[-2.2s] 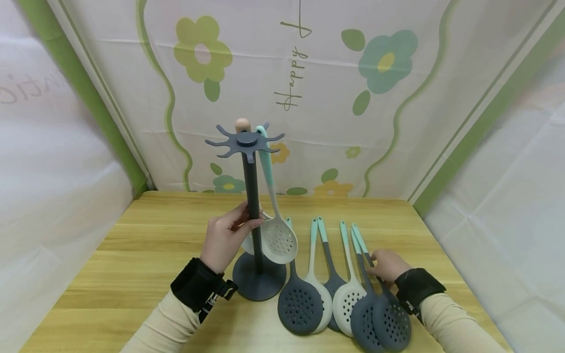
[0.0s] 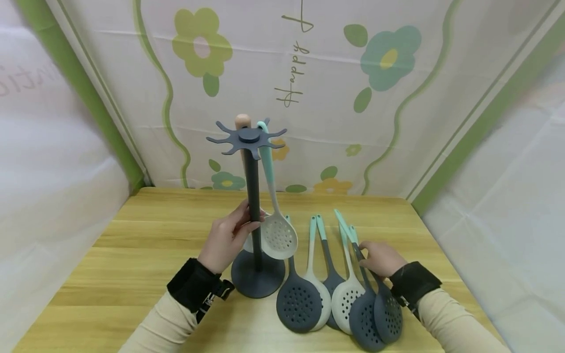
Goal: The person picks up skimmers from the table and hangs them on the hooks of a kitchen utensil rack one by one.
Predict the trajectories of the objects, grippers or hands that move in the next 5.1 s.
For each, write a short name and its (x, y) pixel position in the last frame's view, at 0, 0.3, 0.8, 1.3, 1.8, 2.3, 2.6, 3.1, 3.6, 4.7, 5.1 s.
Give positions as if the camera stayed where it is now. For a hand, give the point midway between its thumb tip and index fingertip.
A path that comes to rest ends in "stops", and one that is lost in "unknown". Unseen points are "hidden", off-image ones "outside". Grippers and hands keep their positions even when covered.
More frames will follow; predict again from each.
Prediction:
dark gray skimmer with mint handle: (372, 273) (371, 272) (368, 268) (364, 265) (359, 261) (354, 254) (351, 251) (343, 243) (339, 236) (321, 222) (315, 214)
right hand: (361, 260) (359, 257) (354, 254) (349, 253) (346, 250) (342, 245) (340, 244) (335, 238) (331, 231) (317, 214) (311, 211)

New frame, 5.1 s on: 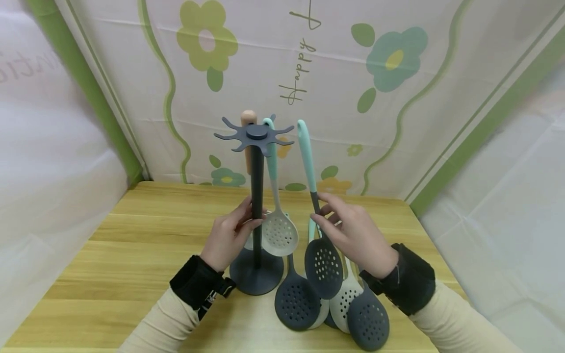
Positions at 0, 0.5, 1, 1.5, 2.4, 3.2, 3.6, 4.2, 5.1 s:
dark gray skimmer with mint handle: (318, 214) (313, 212) (305, 217) (294, 214) (281, 203) stops
right hand: (314, 210) (310, 208) (301, 214) (292, 213) (293, 215) (325, 225) (337, 231) (352, 244) (367, 260)

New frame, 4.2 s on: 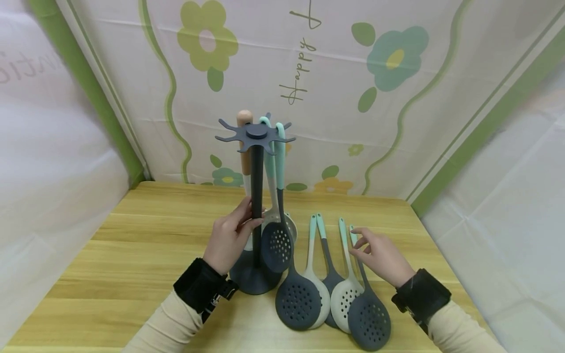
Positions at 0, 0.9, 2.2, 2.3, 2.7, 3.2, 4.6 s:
dark gray skimmer with mint handle: (365, 280) (365, 280) (362, 277) (362, 277) (362, 274) (359, 266) (367, 253)
right hand: (353, 244) (367, 260) (360, 273) (360, 273) (361, 269) (359, 262) (343, 245)

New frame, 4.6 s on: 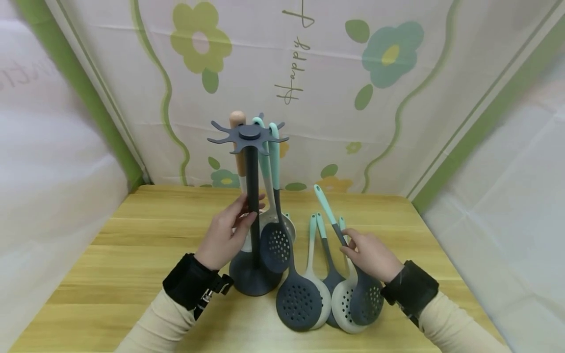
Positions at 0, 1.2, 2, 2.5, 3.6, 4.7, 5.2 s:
dark gray skimmer with mint handle: (351, 255) (339, 242) (334, 229) (329, 222) (316, 205) (294, 214) (288, 206)
right hand: (343, 244) (332, 235) (330, 226) (328, 219) (315, 206) (293, 216) (287, 218)

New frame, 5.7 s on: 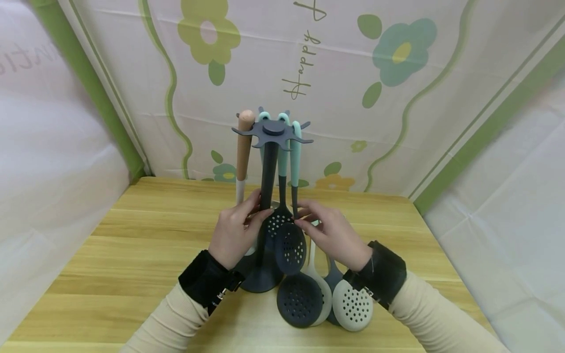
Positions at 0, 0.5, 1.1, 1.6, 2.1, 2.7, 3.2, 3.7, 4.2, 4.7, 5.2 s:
white skimmer with mint handle: (349, 282) (349, 282) (349, 282) (349, 282) (349, 282) (349, 282) (349, 282) (352, 266) (346, 263) (346, 263) (343, 256)
right hand: (294, 216) (302, 218) (321, 220) (334, 227) (343, 235) (353, 247) (352, 253) (348, 256) (346, 260) (348, 256) (346, 245)

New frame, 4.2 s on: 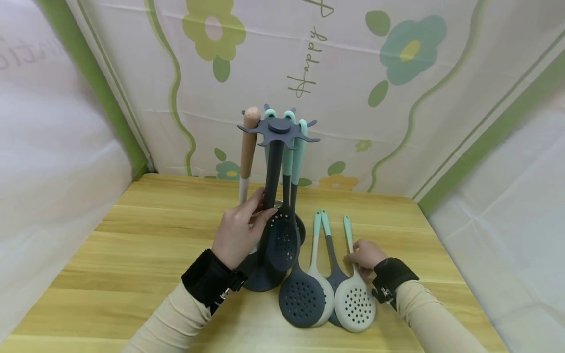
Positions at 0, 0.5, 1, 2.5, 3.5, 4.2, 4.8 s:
white skimmer with mint handle: (355, 267) (356, 265) (355, 257) (347, 238) (338, 222) (333, 213) (327, 213)
right hand: (349, 261) (351, 256) (349, 246) (339, 226) (330, 217) (323, 207) (318, 208)

